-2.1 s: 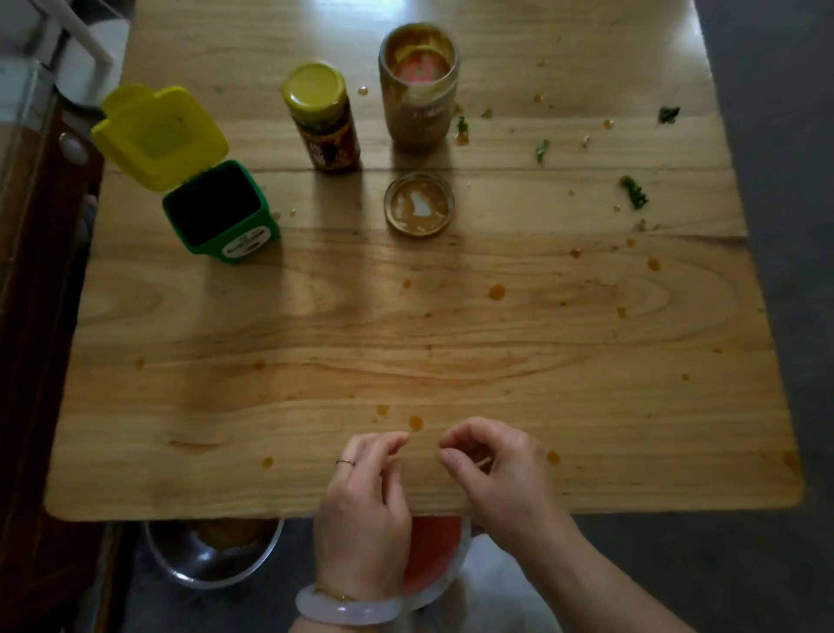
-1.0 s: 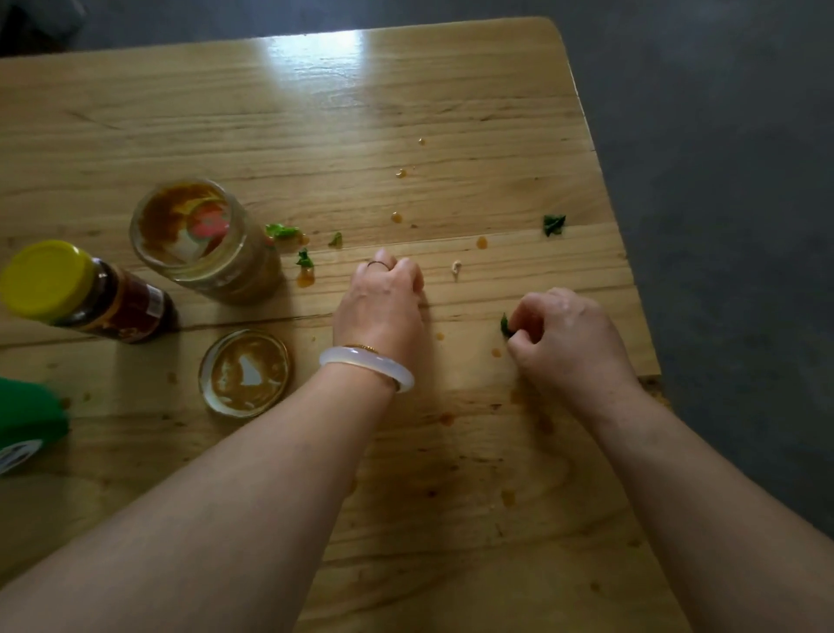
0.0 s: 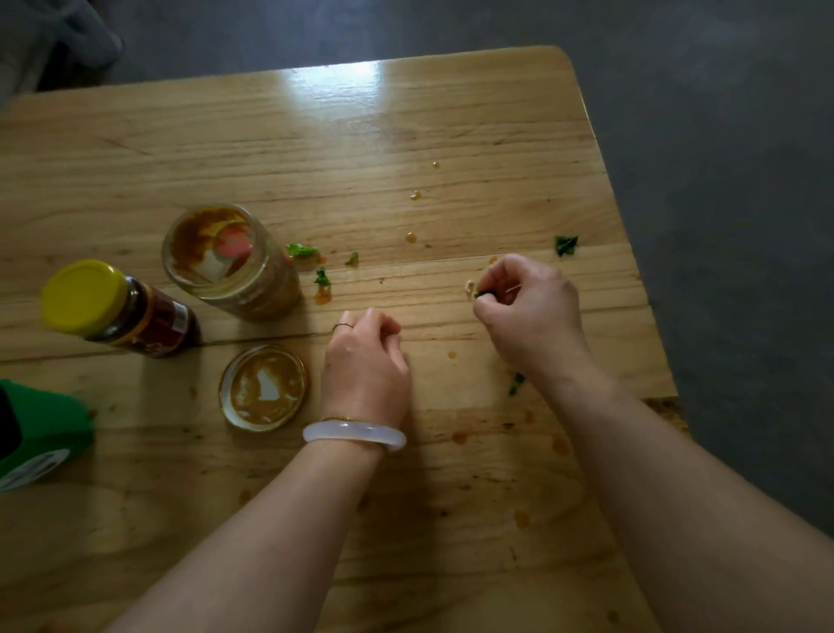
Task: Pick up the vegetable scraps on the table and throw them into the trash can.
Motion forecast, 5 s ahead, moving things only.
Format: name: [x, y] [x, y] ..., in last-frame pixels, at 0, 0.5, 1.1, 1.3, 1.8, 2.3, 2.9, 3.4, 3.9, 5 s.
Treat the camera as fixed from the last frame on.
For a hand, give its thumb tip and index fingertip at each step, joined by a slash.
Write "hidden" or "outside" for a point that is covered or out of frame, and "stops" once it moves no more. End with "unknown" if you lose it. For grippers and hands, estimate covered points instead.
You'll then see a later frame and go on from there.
long dark green vegetable scrap: [516, 384] [516, 384] [525, 378] [526, 340] [541, 262] [438, 396] outside hidden hidden hidden
small green vegetable scrap: hidden hidden [456, 383] [446, 385] [419, 389] [393, 393] outside hidden hidden hidden
dark green leaf scrap: [566, 244] [566, 244] [566, 244] [566, 244] [515, 307] [448, 391] outside hidden hidden hidden
left hand: [390, 326]/[396, 325] [378, 348]/[380, 345] [462, 372]/[468, 365] [437, 358]/[445, 352] [424, 341]/[429, 340] [403, 390]/[408, 382] outside outside outside [358, 313]/[336, 251]
right hand: [483, 294]/[476, 290] [481, 289]/[475, 285] [509, 369]/[503, 369] [514, 333]/[509, 329] [540, 262]/[536, 262] [445, 402]/[446, 394] outside outside outside [431, 363]/[435, 370]

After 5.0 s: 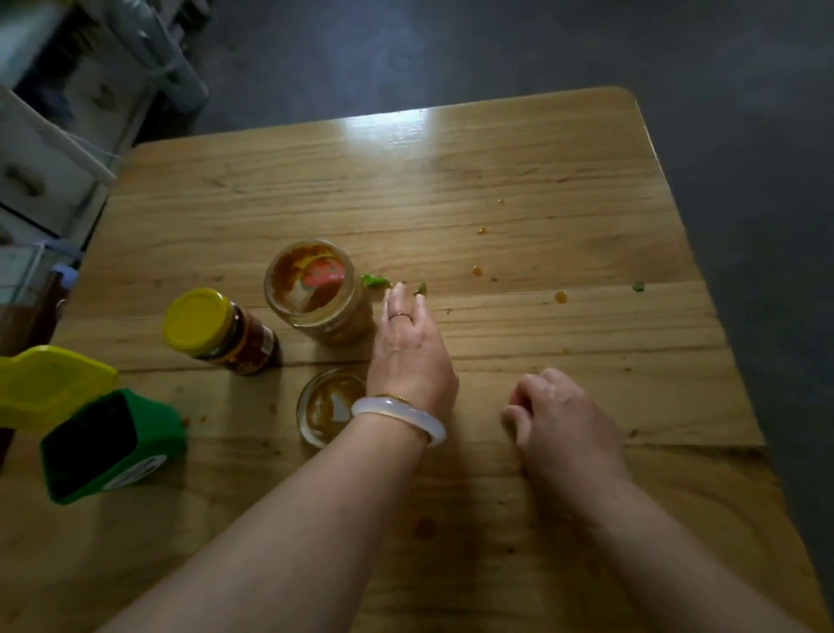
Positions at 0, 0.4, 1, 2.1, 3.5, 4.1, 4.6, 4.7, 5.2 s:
bunch of bright green vegetable scraps: [377, 282] [406, 298] [452, 322] [461, 396] [442, 499] outside outside outside outside
left hand: [429, 341]/[410, 282] [437, 304]/[390, 260] [451, 325]/[450, 300] [473, 393]/[463, 382] [441, 503]/[451, 500] outside outside outside outside
right hand: [500, 394]/[504, 402] [500, 390]/[508, 395] [500, 385]/[507, 391] [517, 331]/[514, 338] [464, 495]/[461, 475] outside outside outside outside

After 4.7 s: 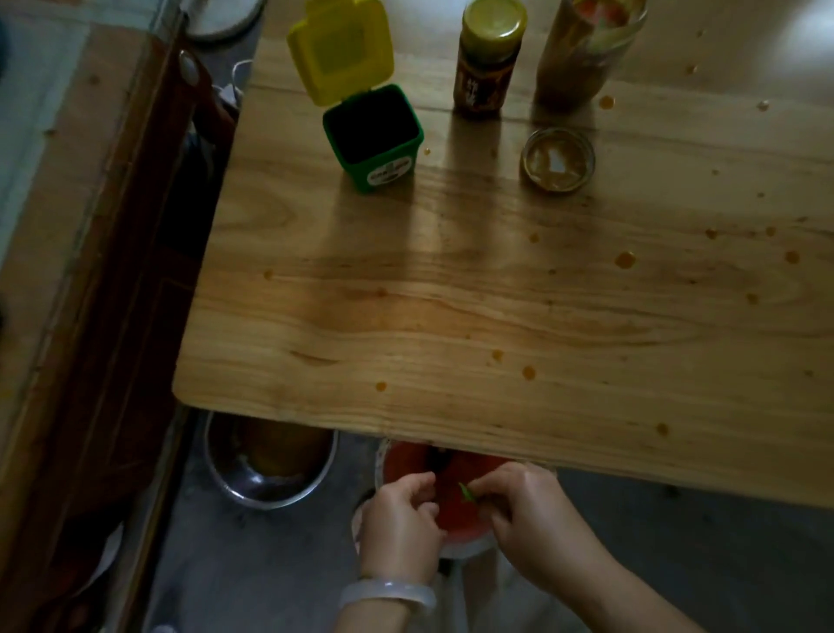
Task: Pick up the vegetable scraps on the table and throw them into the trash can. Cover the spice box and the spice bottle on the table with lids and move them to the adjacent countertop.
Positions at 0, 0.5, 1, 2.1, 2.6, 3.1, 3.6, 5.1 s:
green spice box with yellow lid: [370, 131] [370, 131] [370, 131] [370, 131] [372, 129] [374, 182] [380, 192] [386, 203]
left hand: [429, 505]/[438, 474] [448, 505]/[428, 502] [443, 480]/[439, 490] [377, 171]/[320, 94] outside/[325, 12] [344, 139]/[345, 125] [371, 215]/[354, 109] [376, 221]/[359, 124]
right hand: [483, 495]/[458, 483] [460, 512]/[461, 515] [453, 495]/[463, 498] [467, 173]/[474, 78] [406, 151]/[419, 91] [422, 166]/[418, 160] [357, 215]/[357, 106] [367, 218]/[349, 126]

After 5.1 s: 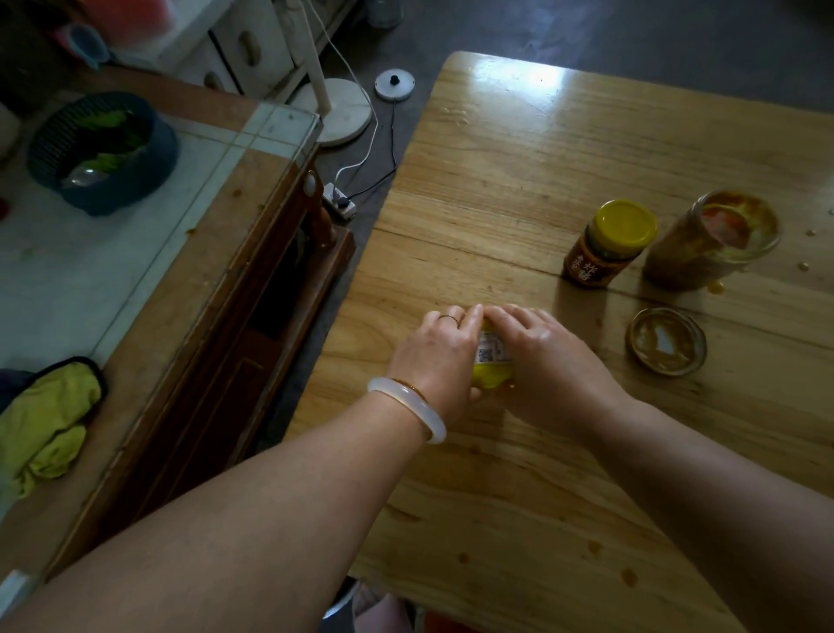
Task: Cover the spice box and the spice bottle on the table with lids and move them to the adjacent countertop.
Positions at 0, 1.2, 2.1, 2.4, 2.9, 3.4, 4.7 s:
green spice box with yellow lid: [490, 355] [77, 318] [6, 326] outside outside outside hidden
left hand: [484, 380]/[483, 290] [134, 346]/[76, 309] [94, 374]/[23, 349] [24, 452]/[13, 431] outside outside [633, 357]/[630, 298]
right hand: [480, 382]/[477, 296] [121, 343]/[89, 263] [91, 356]/[22, 310] [75, 376]/[11, 337] [11, 421]/outside [83, 415]/[16, 369] [645, 360]/[714, 318]

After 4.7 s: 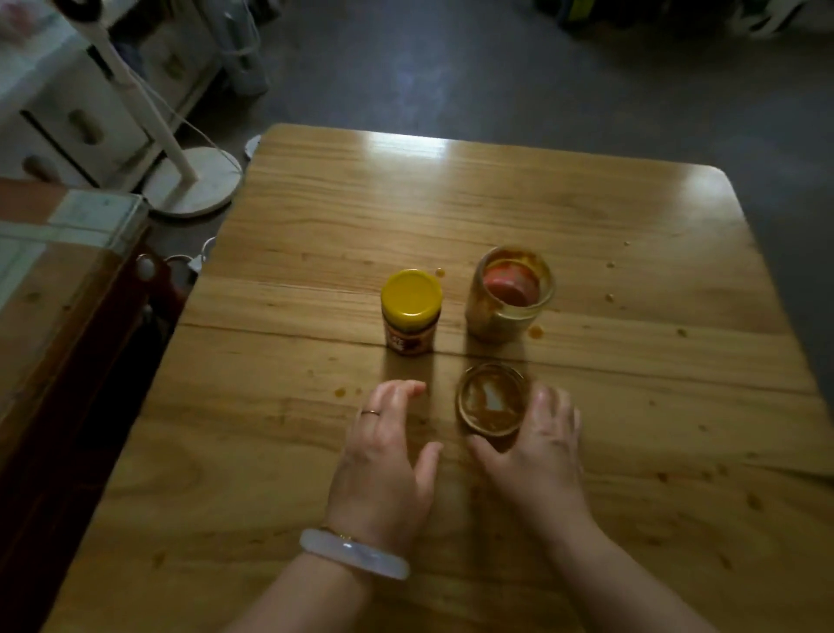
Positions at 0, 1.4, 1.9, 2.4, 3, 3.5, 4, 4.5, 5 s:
large glass jar of brown paste: [508, 294] [515, 348] [382, 446] [359, 462] [359, 462] [342, 482] [349, 478] [342, 479] [346, 490]
round gold jar lid: [493, 398] [417, 482] [228, 470] [276, 527] [315, 482] [303, 509] [295, 519] [305, 499] [308, 520]
left hand: [442, 437]/[429, 374] [456, 499]/[373, 426] [322, 485]/[215, 401] [397, 549]/[297, 393] [401, 514]/[286, 397] [409, 482]/[347, 401] [415, 486]/[345, 408] [389, 485]/[345, 414] [409, 480]/[348, 411]
right hand: [470, 428]/[530, 369] [475, 396]/[527, 317] [354, 500]/[401, 402] [415, 497]/[431, 367] [330, 514]/[307, 360] [356, 520]/[272, 433] [363, 524]/[269, 457] [341, 515]/[303, 409] [353, 532]/[285, 438]

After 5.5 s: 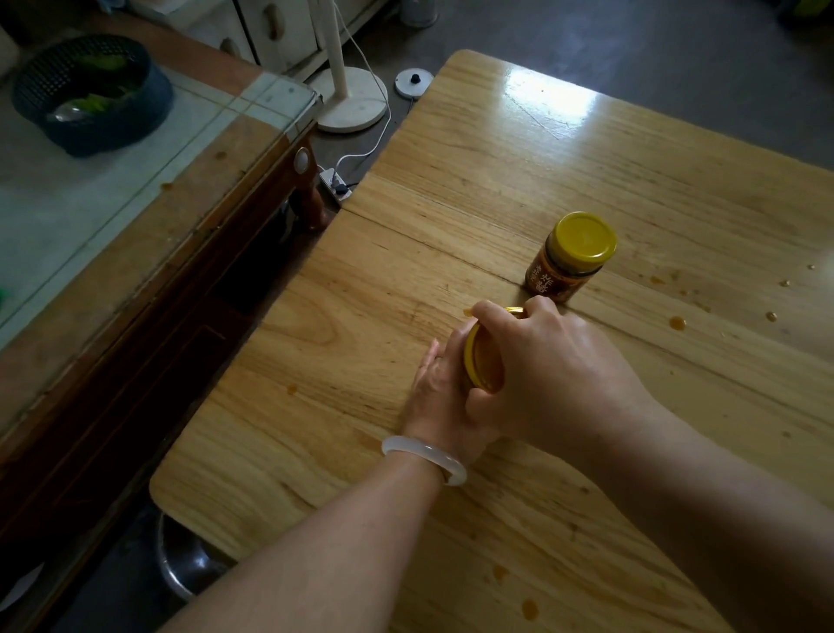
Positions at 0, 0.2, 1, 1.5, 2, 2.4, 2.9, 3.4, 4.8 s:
large glass jar of brown paste: [485, 367] [483, 366] [399, 376] [124, 315] [41, 286] [29, 259] outside stops
round gold jar lid: [490, 351] [490, 350] [413, 358] [141, 302] [38, 273] [18, 243] outside stops
small dark sauce jar with yellow cap: [571, 256] [571, 256] [571, 256] hidden hidden hidden hidden hidden [455, 270]
left hand: [518, 399]/[484, 330] [527, 398]/[484, 321] [442, 398]/[397, 332] [142, 331]/[109, 276] outside outside outside [70, 255]/[78, 197] [457, 328]/[428, 236]
right hand: [463, 388]/[473, 301] [462, 383]/[479, 306] [373, 432]/[395, 269] [80, 371]/[80, 245] outside/[18, 239] outside/[6, 214] [18, 267]/[11, 193] [132, 244]/[114, 201] [422, 300]/[445, 210]

